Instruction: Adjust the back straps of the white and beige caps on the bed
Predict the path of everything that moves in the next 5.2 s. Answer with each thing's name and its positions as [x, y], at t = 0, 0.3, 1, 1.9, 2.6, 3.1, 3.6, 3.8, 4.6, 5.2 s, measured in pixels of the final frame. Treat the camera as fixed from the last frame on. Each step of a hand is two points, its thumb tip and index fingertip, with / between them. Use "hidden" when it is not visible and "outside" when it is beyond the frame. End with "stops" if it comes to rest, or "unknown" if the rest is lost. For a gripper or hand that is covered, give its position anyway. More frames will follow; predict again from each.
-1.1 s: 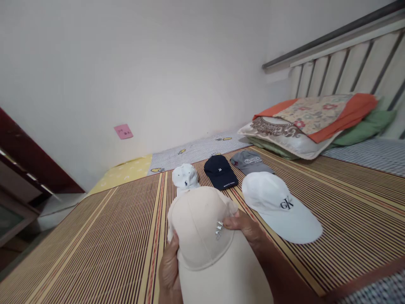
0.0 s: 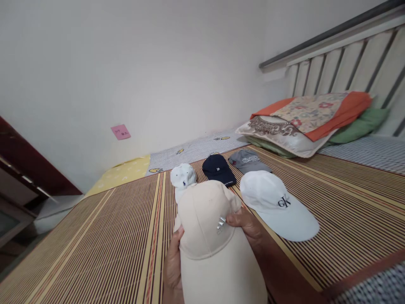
beige baseball cap: [213, 239] [212, 239] [213, 240] [210, 243] [208, 242] [211, 246] [218, 248] [219, 248] [209, 242] [221, 249]
left hand: [182, 224]/[197, 209] [184, 223]/[202, 207] [184, 226]/[193, 211] [178, 227]/[183, 212] [177, 223]/[180, 212] [178, 220]/[190, 210] [181, 221]/[189, 213] [178, 226]/[180, 214] [176, 225]/[176, 225] [184, 227]/[185, 234]
right hand: [225, 220]/[211, 190] [225, 220]/[209, 199] [228, 223]/[209, 194] [225, 220]/[209, 197] [226, 215]/[211, 197] [225, 198]/[218, 194] [230, 193]/[221, 192] [234, 189]/[224, 191] [227, 202]/[224, 202] [243, 206]/[234, 202]

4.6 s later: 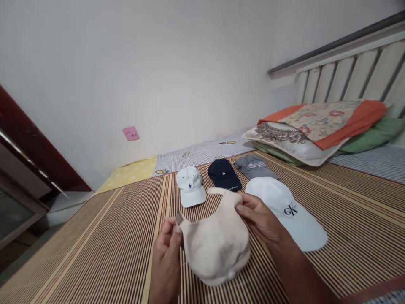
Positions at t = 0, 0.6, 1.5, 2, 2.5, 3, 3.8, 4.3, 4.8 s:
beige baseball cap: [216, 242] [227, 249] [227, 255] [230, 259] [232, 266] [225, 269] [227, 270] stops
left hand: [185, 224]/[184, 224] [192, 226]/[193, 234] [194, 233]/[194, 231] [189, 229]/[186, 226] [196, 232]/[196, 238] [191, 238]/[194, 244] [193, 236]/[194, 242] [190, 233]/[195, 247] [194, 237]/[195, 254]
right hand: [235, 205]/[231, 205] [250, 209]/[241, 205] [250, 202]/[245, 188] [265, 201]/[254, 187] [245, 204]/[239, 201] [222, 227]/[221, 227] [219, 229]/[218, 228] [222, 232]/[221, 233] [220, 239]/[222, 236]

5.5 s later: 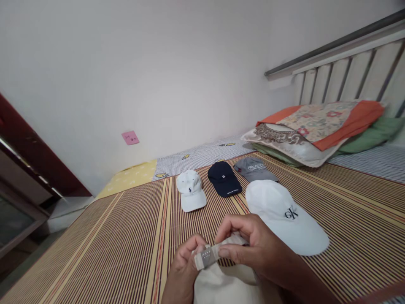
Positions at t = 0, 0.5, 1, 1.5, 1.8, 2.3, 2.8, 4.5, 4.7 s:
beige baseball cap: [230, 282] [230, 284] [235, 284] [235, 284] [235, 286] [234, 286] [237, 287] stops
left hand: [203, 241]/[204, 258] [206, 240]/[203, 258] [203, 240]/[202, 259] [203, 237]/[203, 256] [207, 238]/[204, 257] [204, 236]/[206, 257] [216, 264]/[211, 255] unknown
right hand: [216, 253]/[218, 248] [221, 267]/[214, 252] [228, 256]/[224, 242] [230, 251]/[226, 239] [222, 250]/[221, 243] [221, 250]/[219, 246] [222, 246]/[221, 244] [222, 264]/[212, 261] [222, 261]/[212, 258]

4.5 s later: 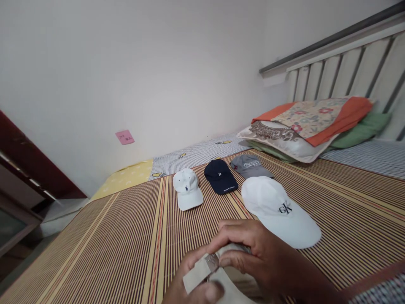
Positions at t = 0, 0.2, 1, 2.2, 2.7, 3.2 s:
beige baseball cap: [229, 285] [229, 285] [234, 280] [236, 289] [234, 290] [236, 286]
right hand: [216, 261]/[206, 259] [216, 258]/[206, 256] [243, 227]/[227, 220] [219, 272]/[210, 255] [219, 269]/[210, 255] [220, 253]/[214, 245]

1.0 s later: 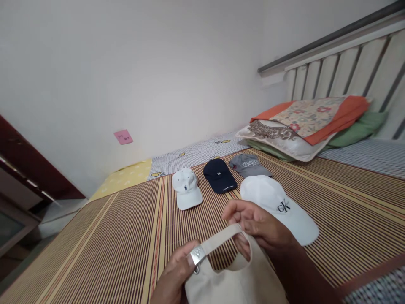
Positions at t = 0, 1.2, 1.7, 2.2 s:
beige baseball cap: [233, 279] [235, 288] [232, 288] [234, 284]
right hand: [241, 226]/[226, 220] [218, 271]/[208, 254] [218, 268]/[209, 254] [219, 252]/[213, 244]

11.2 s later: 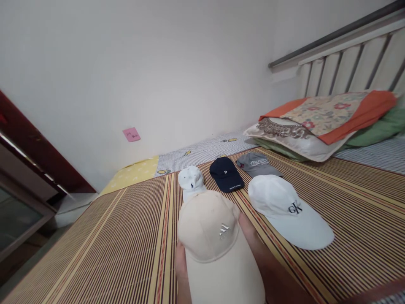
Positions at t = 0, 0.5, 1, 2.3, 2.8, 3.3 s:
beige baseball cap: [216, 247] [216, 246] [220, 244] [228, 240] stops

